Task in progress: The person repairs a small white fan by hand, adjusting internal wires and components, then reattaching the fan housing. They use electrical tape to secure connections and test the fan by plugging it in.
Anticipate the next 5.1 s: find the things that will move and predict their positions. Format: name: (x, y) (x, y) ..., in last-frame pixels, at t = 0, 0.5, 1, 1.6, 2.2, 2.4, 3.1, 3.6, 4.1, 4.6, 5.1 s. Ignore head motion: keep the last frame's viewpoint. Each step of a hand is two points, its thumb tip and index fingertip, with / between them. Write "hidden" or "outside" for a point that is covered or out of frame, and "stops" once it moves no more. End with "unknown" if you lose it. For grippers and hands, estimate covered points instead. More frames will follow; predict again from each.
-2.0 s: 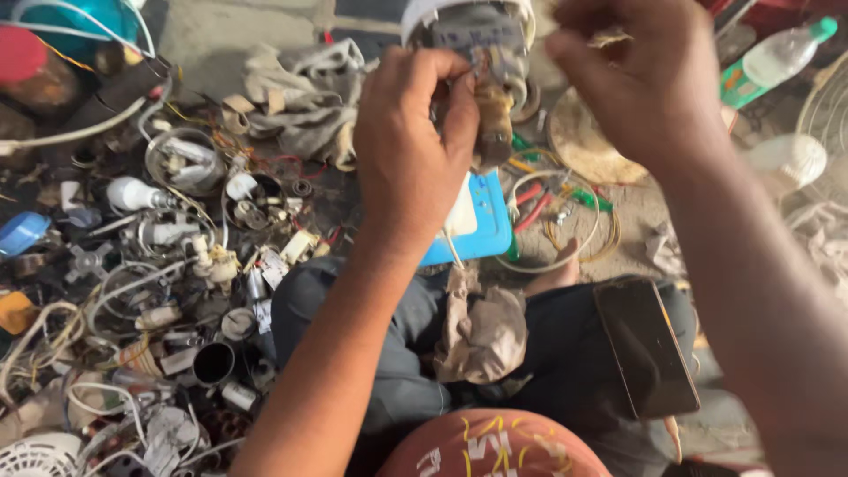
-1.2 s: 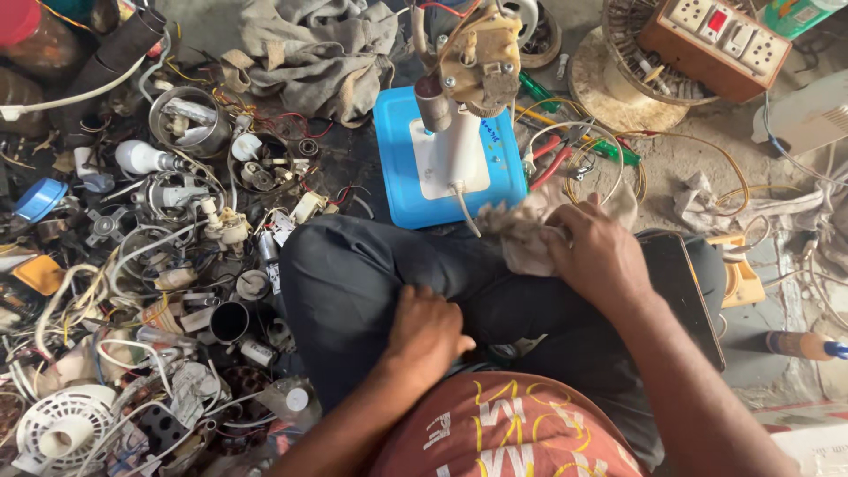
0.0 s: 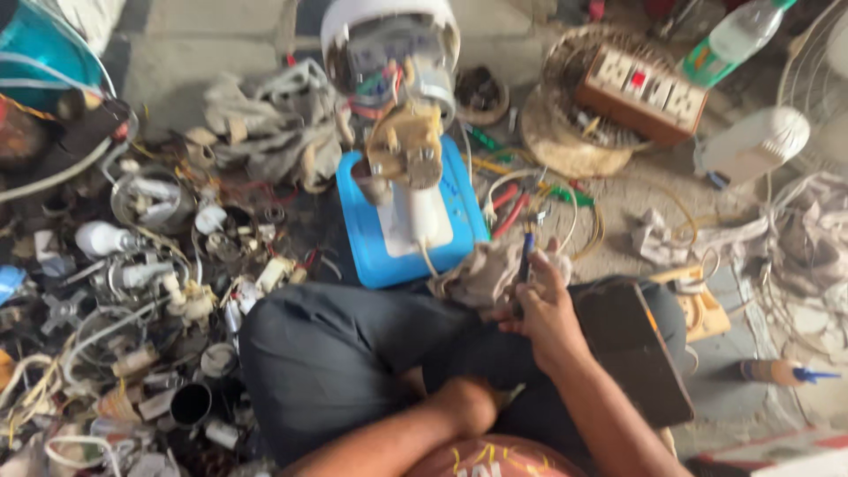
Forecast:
blue-capped marker pen: (525, 265) (516, 264) (448, 310) (476, 299) (456, 310) (447, 311) (417, 359) (396, 394) stops
roll of green electrical tape: hidden (471, 396) (457, 382) (457, 382) (457, 382) (457, 382) (460, 339) (493, 281) (467, 296) (449, 288) (432, 273)
strip of green tape: hidden hidden hidden hidden hidden hidden hidden hidden hidden (413, 266) (368, 244)
left hand: (487, 425)/(483, 418) (468, 395)/(462, 389) (429, 292)/(435, 284) (460, 283)/(462, 277) (437, 293)/(444, 287) (433, 291)/(440, 287) (438, 350)/(432, 338) (434, 262)/(467, 274) (447, 269)/(438, 270) (389, 244)/(388, 250) (404, 259)/(424, 275)
right hand: (520, 288)/(532, 254) (523, 284)/(511, 297) (454, 332)/(444, 334) (472, 327)/(460, 321) (454, 336)/(444, 314) (442, 329)/(435, 309) (469, 349)/(466, 337) (512, 317)/(504, 302) (483, 312)/(479, 302) (457, 285)/(451, 303) (448, 263)/(430, 230)

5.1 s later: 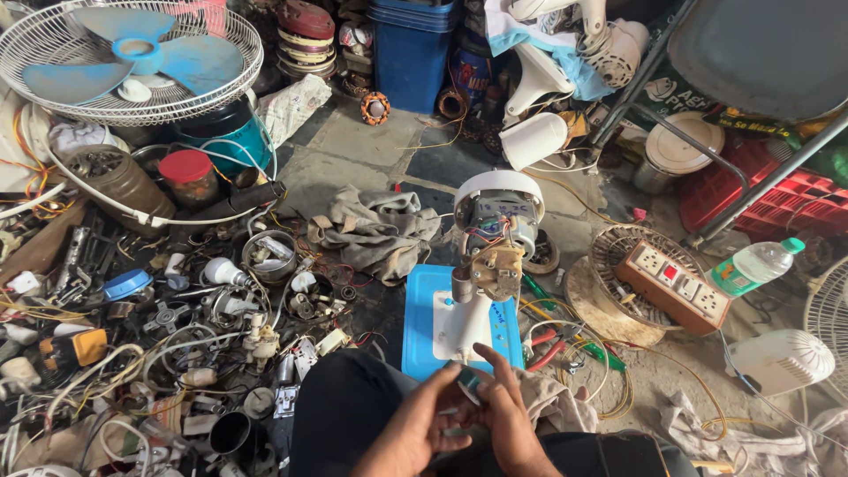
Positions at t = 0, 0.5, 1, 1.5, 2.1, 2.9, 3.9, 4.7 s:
roll of green electrical tape: (474, 387) (477, 419) (479, 455) stops
strip of green tape: (424, 346) (392, 312) (464, 381) (544, 275) (511, 223) hidden hidden (509, 228)
left hand: (451, 369)/(462, 390) (406, 309)/(399, 319) (448, 393)/(481, 268) (496, 249)/(482, 233) (480, 232)/(478, 224) (487, 231)/(483, 227) (496, 235)/(498, 223) (497, 230)/(492, 226)
right hand: (489, 383)/(479, 351) (415, 332)/(411, 335) (486, 403)/(469, 368) (564, 277)/(556, 283) (524, 221)/(514, 246) (506, 227)/(505, 245) (522, 223)/(518, 236) (518, 229)/(515, 235)

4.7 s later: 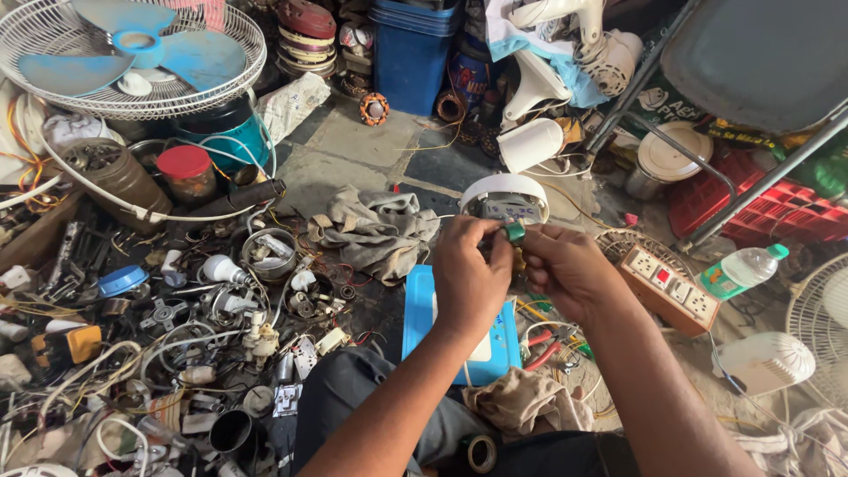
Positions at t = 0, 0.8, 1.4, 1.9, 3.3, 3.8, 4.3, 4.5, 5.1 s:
strip of green tape: (514, 232) (506, 229) (500, 227) (507, 226) (495, 232) hidden hidden hidden hidden
left hand: (503, 234)/(498, 230) (493, 244)/(498, 209) (485, 224)/(478, 207) (501, 228)/(495, 222) (484, 226)/(482, 230) (488, 229)/(481, 226) (496, 226)/(485, 223) (489, 227)/(476, 221) (490, 222)/(482, 229)
right hand: (523, 233)/(519, 239) (521, 227)/(524, 242) (523, 225)/(527, 238) (528, 231)/(516, 234) (494, 244)/(494, 256) (513, 225)/(516, 238) (504, 235)/(495, 221) (501, 236)/(494, 222) (495, 244)/(502, 225)

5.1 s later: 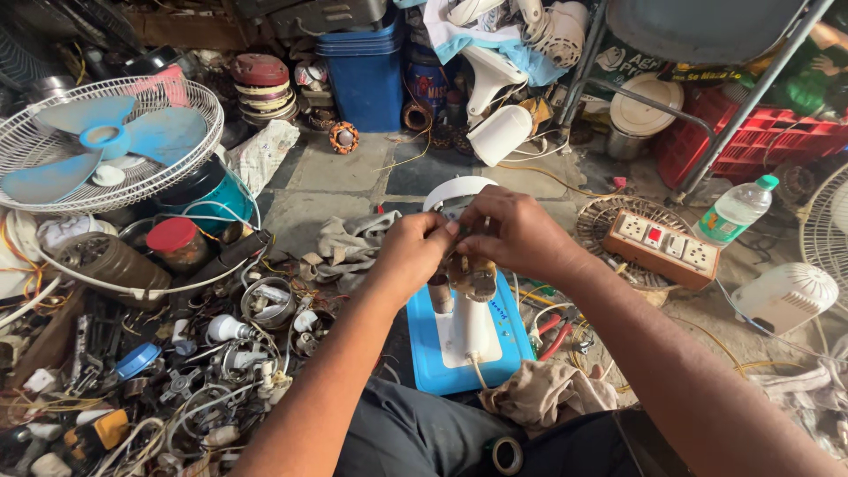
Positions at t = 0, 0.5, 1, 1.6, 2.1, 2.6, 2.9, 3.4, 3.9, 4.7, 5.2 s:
roll of green electrical tape: (506, 454) (506, 454) (506, 454) (506, 454) (506, 454) (506, 454) (506, 454) (506, 454) (506, 454) (510, 454) (530, 390)
left hand: (457, 225)/(453, 232) (447, 232)/(451, 224) (449, 231)/(446, 227) (466, 223)/(452, 226) (440, 316)/(440, 302) (463, 319)/(460, 303) (479, 255)/(472, 241) (483, 250)/(479, 239) (488, 251)/(479, 243) (483, 242)/(471, 241) (480, 292)/(456, 264)
right hand: (464, 246)/(466, 225) (468, 228)/(463, 218) (513, 253)/(511, 243) (491, 242)/(496, 236) (532, 275)/(530, 288) (527, 340)/(533, 331) (495, 256)/(499, 245) (495, 246)/(500, 238) (500, 236)/(488, 250) outside/(504, 444) (542, 405)/(532, 388)

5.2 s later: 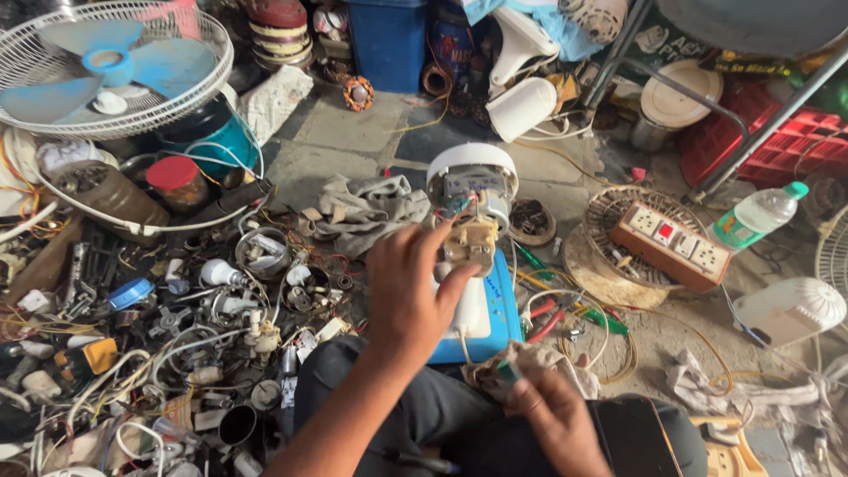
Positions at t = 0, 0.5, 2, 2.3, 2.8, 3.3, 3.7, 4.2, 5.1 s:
roll of green electrical tape: (511, 371) (498, 352) (476, 430) stops
strip of green tape: hidden hidden (446, 342) (464, 378) (492, 223) (485, 216) (496, 218) (487, 202) (487, 215)
left hand: (473, 268)/(451, 236) (496, 345)/(479, 334) (433, 356)/(432, 252) (452, 402)/(477, 264) (471, 228)/(461, 229) (468, 216)/(464, 209) (480, 232)/(469, 223) (467, 240)/(459, 215) (482, 235)/(481, 220)
right hand: (521, 387)/(514, 369) (503, 371)/(502, 363) (466, 398)/(467, 353) (465, 369)/(467, 382) (504, 215)/(497, 234) (503, 203)/(499, 227) (513, 187)/(504, 224) (496, 205)/(494, 221) (496, 211)/(498, 224)

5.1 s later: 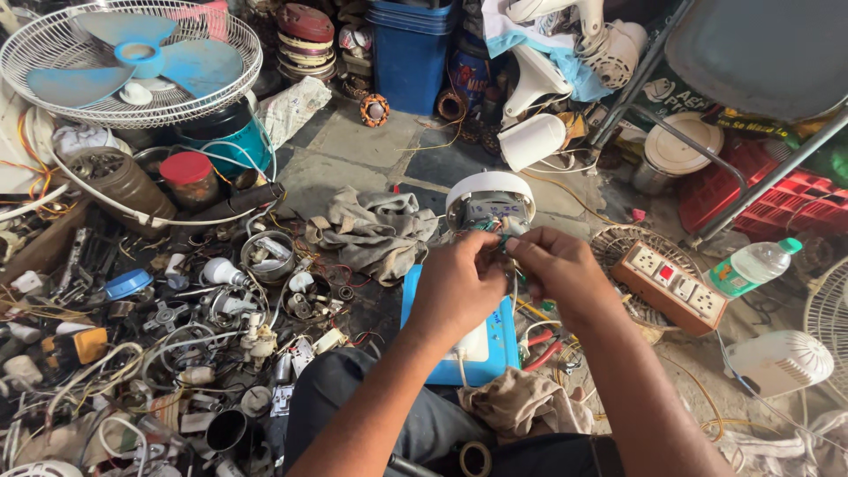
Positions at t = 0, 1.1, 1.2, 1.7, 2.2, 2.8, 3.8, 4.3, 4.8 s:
white cylindrical capacitor: hidden hidden hidden hidden hidden (481, 281) (544, 210) (537, 252) (535, 269)
left hand: (499, 262)/(499, 247) (501, 244)/(491, 243) (502, 251)/(488, 242) (494, 229)/(486, 229) (495, 220)/(475, 231) (450, 249)/(458, 223) (495, 212)/(498, 191) (516, 222)/(518, 210) (509, 227)/(517, 222)
right hand: (513, 240)/(513, 253) (506, 234)/(515, 250) (509, 232)/(513, 248) (534, 289)/(534, 309) (430, 347)/(457, 301) (474, 298)/(459, 300) (538, 224)/(557, 202) (538, 267)/(545, 249) (532, 286)/(547, 271)

